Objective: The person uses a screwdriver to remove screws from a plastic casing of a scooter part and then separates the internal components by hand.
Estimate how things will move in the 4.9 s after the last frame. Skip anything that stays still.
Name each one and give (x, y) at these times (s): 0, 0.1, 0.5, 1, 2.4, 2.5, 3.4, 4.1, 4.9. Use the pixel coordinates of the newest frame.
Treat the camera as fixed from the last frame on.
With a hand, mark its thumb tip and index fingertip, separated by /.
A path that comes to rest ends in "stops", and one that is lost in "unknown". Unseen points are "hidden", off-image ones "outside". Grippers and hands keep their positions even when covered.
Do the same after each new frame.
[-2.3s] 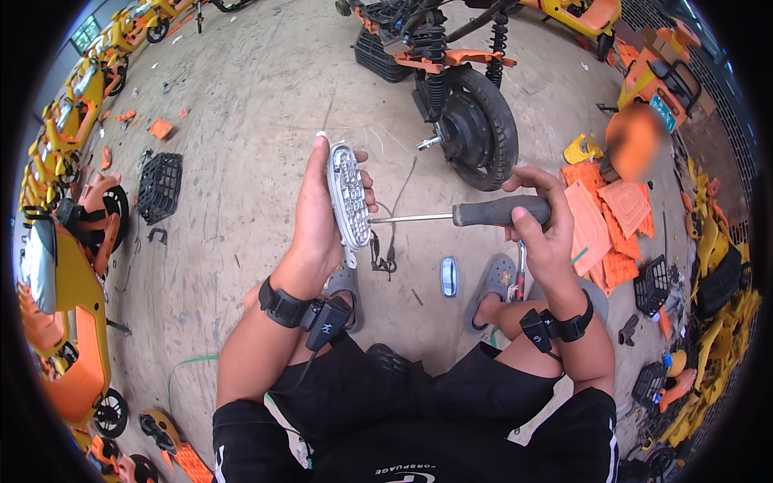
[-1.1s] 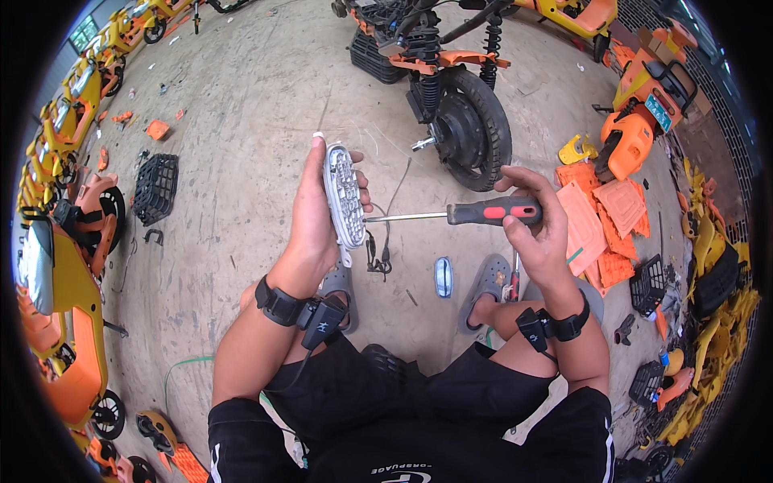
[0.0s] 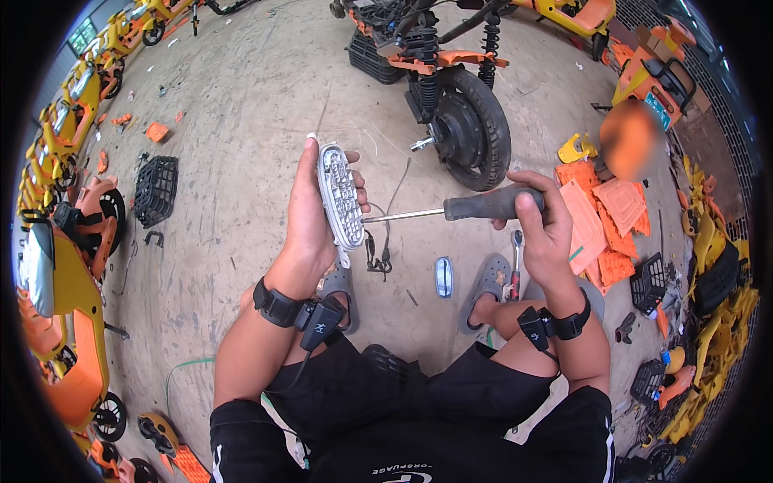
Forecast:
right hand: (520, 199)/(511, 173) (514, 198)/(508, 171) (503, 204)/(503, 174) (506, 206)/(508, 167) (505, 203)/(500, 179) (505, 204)/(501, 178) (513, 201)/(512, 168) (515, 203)/(522, 161) (519, 201)/(521, 161)

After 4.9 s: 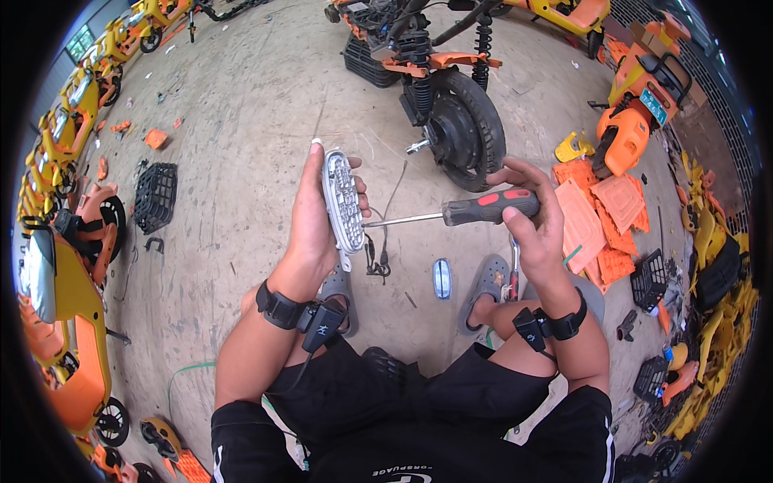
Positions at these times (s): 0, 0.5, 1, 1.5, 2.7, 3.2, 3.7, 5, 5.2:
oval white and silver plastic light casing: hidden (343, 205) (346, 206) (350, 206) (365, 218) stops
screwdriver with gray and red handle: (466, 211) (466, 212) (467, 211) (474, 211) (499, 199) (499, 199) (499, 199) (493, 196) (491, 195)
right hand: (509, 201)/(510, 162) (507, 199)/(508, 163) (503, 201)/(502, 168) (516, 198)/(520, 163) (549, 191)/(551, 167) (549, 190)/(551, 167) (549, 191)/(553, 168) (544, 191)/(548, 175) (542, 191)/(547, 176)

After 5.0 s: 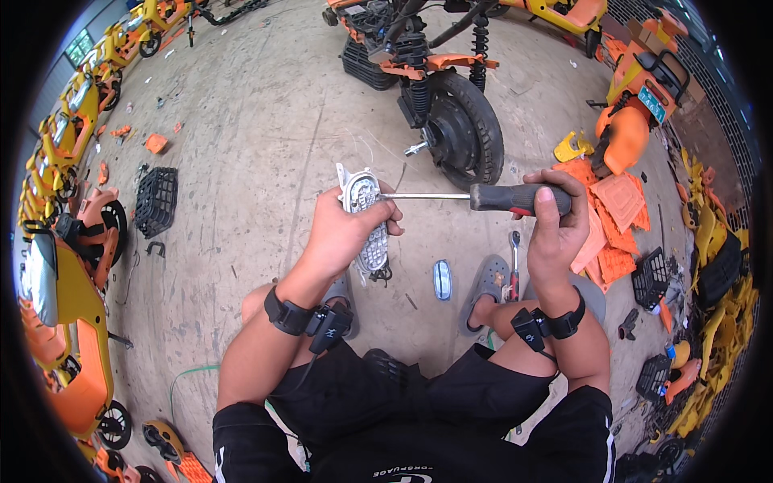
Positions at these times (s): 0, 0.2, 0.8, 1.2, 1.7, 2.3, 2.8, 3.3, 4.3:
oval white and silver plastic light casing: (368, 220) (367, 220) (369, 222) (361, 220) (349, 208) (343, 201) (344, 201) (345, 201) (349, 206)
screwdriver with gray and red handle: (490, 197) (488, 195) (477, 210) (468, 213) (453, 215) stops
left hand: (390, 204)/(390, 197) (388, 204)/(389, 196) (385, 212)/(389, 200) (376, 207)/(380, 197) (366, 199)/(367, 194) (361, 199)/(362, 194) (363, 199)/(364, 194) (362, 200)/(366, 195) (363, 202)/(369, 199)
right hand: (541, 191)/(545, 175) (539, 191)/(544, 175) (528, 212)/(538, 190) (510, 226)/(528, 199) (493, 232)/(508, 189) (486, 233)/(502, 178) (486, 240)/(501, 182) (486, 240)/(507, 178) (485, 235)/(510, 179)

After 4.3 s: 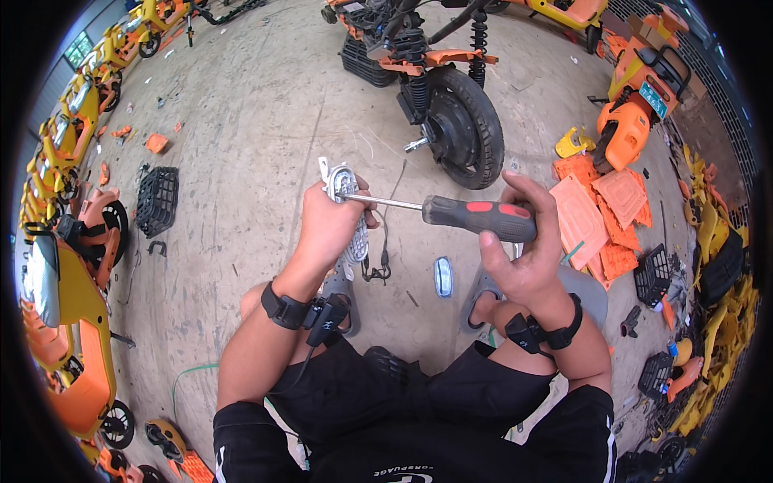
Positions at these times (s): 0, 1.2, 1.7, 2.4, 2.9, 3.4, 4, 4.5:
oval white and silver plastic light casing: (348, 203) (368, 222) (366, 223) (373, 225) (379, 224) (374, 224) (381, 229) (405, 240)
screwdriver with gray and red handle: (452, 213) (445, 210) (509, 181) (496, 231) (484, 216) (500, 224) (498, 213) (459, 226)
left hand: (362, 198)/(368, 196) (381, 192)/(384, 191) (382, 197)/(382, 193) (370, 184)/(383, 184) (370, 182)/(391, 184) (312, 157)/(391, 187) (342, 155)/(396, 200) (393, 168)/(420, 215)
right hand: (484, 231)/(508, 174) (484, 226)/(490, 195) (566, 196)/(583, 166) (500, 190)/(498, 160) (461, 221)/(457, 186) (555, 176)/(543, 160) (557, 185)/(557, 170) (429, 226)/(432, 214)

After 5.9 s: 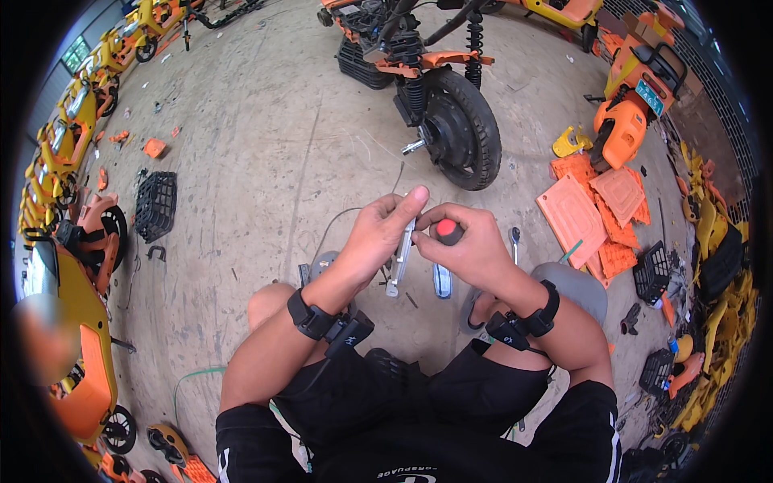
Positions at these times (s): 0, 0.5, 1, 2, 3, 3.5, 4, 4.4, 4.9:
left hand: (418, 188)/(421, 216) (432, 198)/(419, 214) (421, 192)/(412, 212) (430, 197)/(416, 208) stops

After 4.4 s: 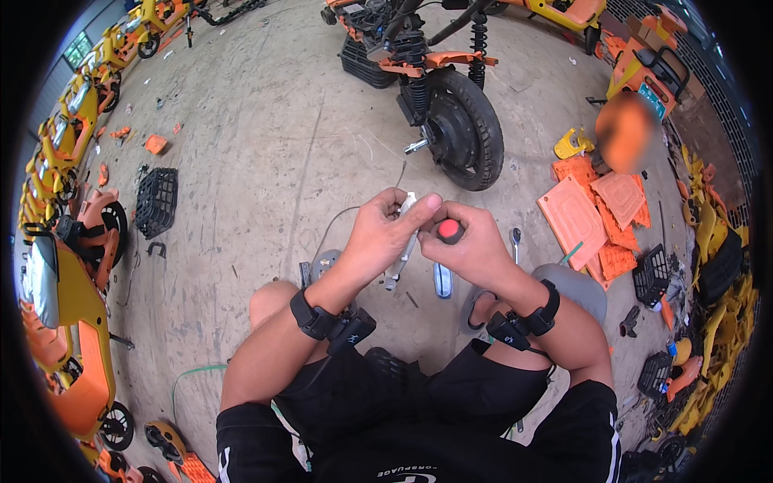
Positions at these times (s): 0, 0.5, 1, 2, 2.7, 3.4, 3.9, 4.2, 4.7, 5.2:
screwdriver with gray and red handle: (448, 231) (449, 232) (448, 233) (446, 240) (450, 235) (457, 230) (476, 220) (473, 223) (454, 236) (466, 223)
left hand: (437, 200)/(421, 211) (435, 197)/(419, 210) (426, 188)/(423, 213) (423, 186)/(427, 215) (418, 181)/(424, 218) (395, 169)/(426, 217) (366, 169)/(426, 208) (368, 171)/(430, 209) (376, 172)/(428, 214) (364, 173)/(420, 200)
right hand: (419, 242)/(426, 229) (425, 241)/(429, 230) (420, 245)/(428, 228) (422, 247)/(426, 231) (419, 242)/(425, 232) (426, 240)/(431, 226) (447, 221)/(451, 212) (443, 224)/(447, 214) (431, 238)/(435, 223) (438, 221)/(444, 210)

